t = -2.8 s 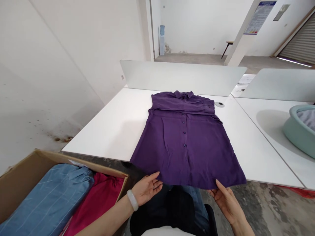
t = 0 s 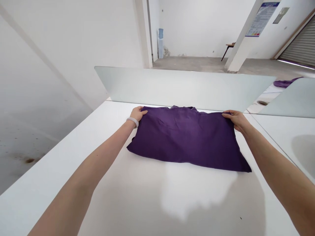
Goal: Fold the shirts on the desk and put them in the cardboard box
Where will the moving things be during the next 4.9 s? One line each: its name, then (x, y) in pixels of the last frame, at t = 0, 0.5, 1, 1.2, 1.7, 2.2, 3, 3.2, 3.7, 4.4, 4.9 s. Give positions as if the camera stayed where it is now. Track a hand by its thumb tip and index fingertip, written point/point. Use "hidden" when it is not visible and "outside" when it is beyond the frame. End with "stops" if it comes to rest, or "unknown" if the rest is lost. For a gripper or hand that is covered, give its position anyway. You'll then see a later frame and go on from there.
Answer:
purple button-up shirt: (187, 138) (188, 137) (186, 138) (178, 137) (190, 137) (189, 136) (182, 138) (180, 136) (177, 135) stops
left hand: (149, 112)/(147, 110) (146, 114)/(142, 111) (137, 138)/(136, 133) (135, 147)/(135, 140) (135, 152)/(133, 156) (135, 154)/(138, 150) (166, 135)/(169, 129) (205, 127)/(205, 121) (224, 121)/(223, 121) (229, 114)/(228, 116) (226, 122)/(223, 120)
right hand: (222, 114)/(221, 114) (220, 121)/(221, 121) unknown

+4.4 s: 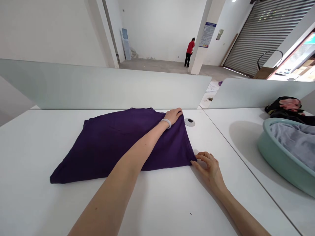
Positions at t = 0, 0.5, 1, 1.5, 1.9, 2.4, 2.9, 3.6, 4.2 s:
purple button-up shirt: (130, 142) (131, 141) (134, 143) (141, 142) (140, 144) (138, 143) (141, 144) (141, 155) (144, 209)
left hand: (182, 112)/(183, 114) (182, 120)/(181, 118) (170, 119)/(170, 113) (126, 129)/(123, 120) (147, 139)/(140, 128) (106, 157)/(100, 143) (93, 158)/(91, 146) (70, 180)/(70, 162) outside/(25, 226)
right hand: (194, 160)/(194, 162) (195, 163)/(196, 163) (194, 165)/(189, 161) (194, 165)/(190, 162) (193, 165)/(191, 162) (175, 158)/(177, 145) (179, 151)/(181, 142) (181, 153)/(183, 148) (203, 189)/(199, 187)

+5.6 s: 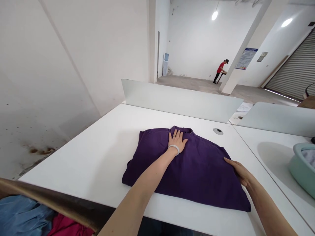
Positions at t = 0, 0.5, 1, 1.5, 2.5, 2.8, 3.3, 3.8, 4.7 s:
purple button-up shirt: (186, 168) (185, 166) (186, 163) hidden hidden (157, 161) (152, 161) (157, 161) (157, 159)
left hand: (187, 138)/(182, 132) (188, 164)/(183, 152) (192, 177)/(186, 161) (194, 147)/(188, 139) (181, 221)/(179, 189) (183, 224)/(177, 194) (154, 217)/(162, 200) (142, 191)/(142, 173) (178, 195)/(182, 193)

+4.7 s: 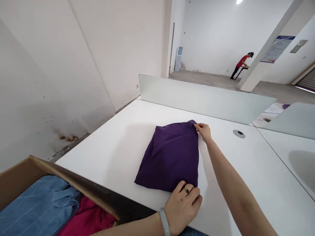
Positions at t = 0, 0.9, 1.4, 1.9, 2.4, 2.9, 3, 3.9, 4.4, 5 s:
left hand: (197, 198)/(200, 197) (194, 197)/(194, 199) (187, 191)/(190, 171) (188, 196)/(191, 174) (169, 189)/(171, 170) (169, 179)/(172, 163) (169, 161)/(173, 150) (154, 147)/(155, 138) (173, 198)/(176, 191) (183, 193)/(185, 195)
right hand: (194, 125)/(194, 128) (195, 128)/(194, 129) (178, 126)/(177, 126) (174, 124)/(172, 124) (161, 127)/(160, 129) (176, 131)/(173, 128) (185, 143)/(180, 140) (188, 224)/(179, 193) (199, 206)/(204, 210) (195, 202)/(198, 210)

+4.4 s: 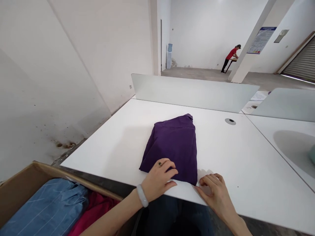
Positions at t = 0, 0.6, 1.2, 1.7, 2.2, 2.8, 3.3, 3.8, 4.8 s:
purple button-up shirt: (172, 148) (172, 148) (171, 147) (173, 150) (167, 162) outside outside outside outside
left hand: (174, 180)/(176, 173) (183, 175)/(185, 176) (181, 183)/(184, 181) (156, 139)/(147, 136) (154, 162)/(157, 147) outside outside outside outside
right hand: (197, 183)/(202, 187) (194, 181)/(197, 187) (195, 179)/(198, 185) (193, 134)/(192, 135) (178, 140)/(176, 139) (93, 202)/(95, 193) outside outside (97, 233)/outside

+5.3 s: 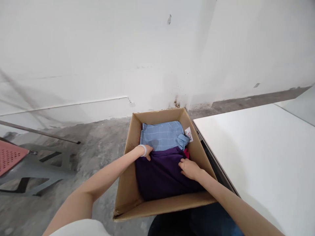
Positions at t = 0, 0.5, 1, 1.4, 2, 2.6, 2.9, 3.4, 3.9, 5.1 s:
purple button-up shirt: (164, 174) (166, 172) (166, 171) (168, 171) (170, 173) (168, 171) (169, 171) (197, 174) hidden hidden
left hand: (149, 161)/(153, 152) (148, 157)/(151, 153) (149, 192)/(155, 183) (161, 183)/(170, 174) (182, 165)/(185, 158) (179, 144)/(179, 145) (180, 146)/(179, 146) (224, 149)/(230, 145) unknown
right hand: (185, 173)/(181, 167) (185, 147)/(182, 145) (195, 182)/(191, 181) (192, 183)/(188, 181) (204, 187)/(203, 192) (191, 186)/(190, 185) (192, 186)/(190, 182) outside unknown

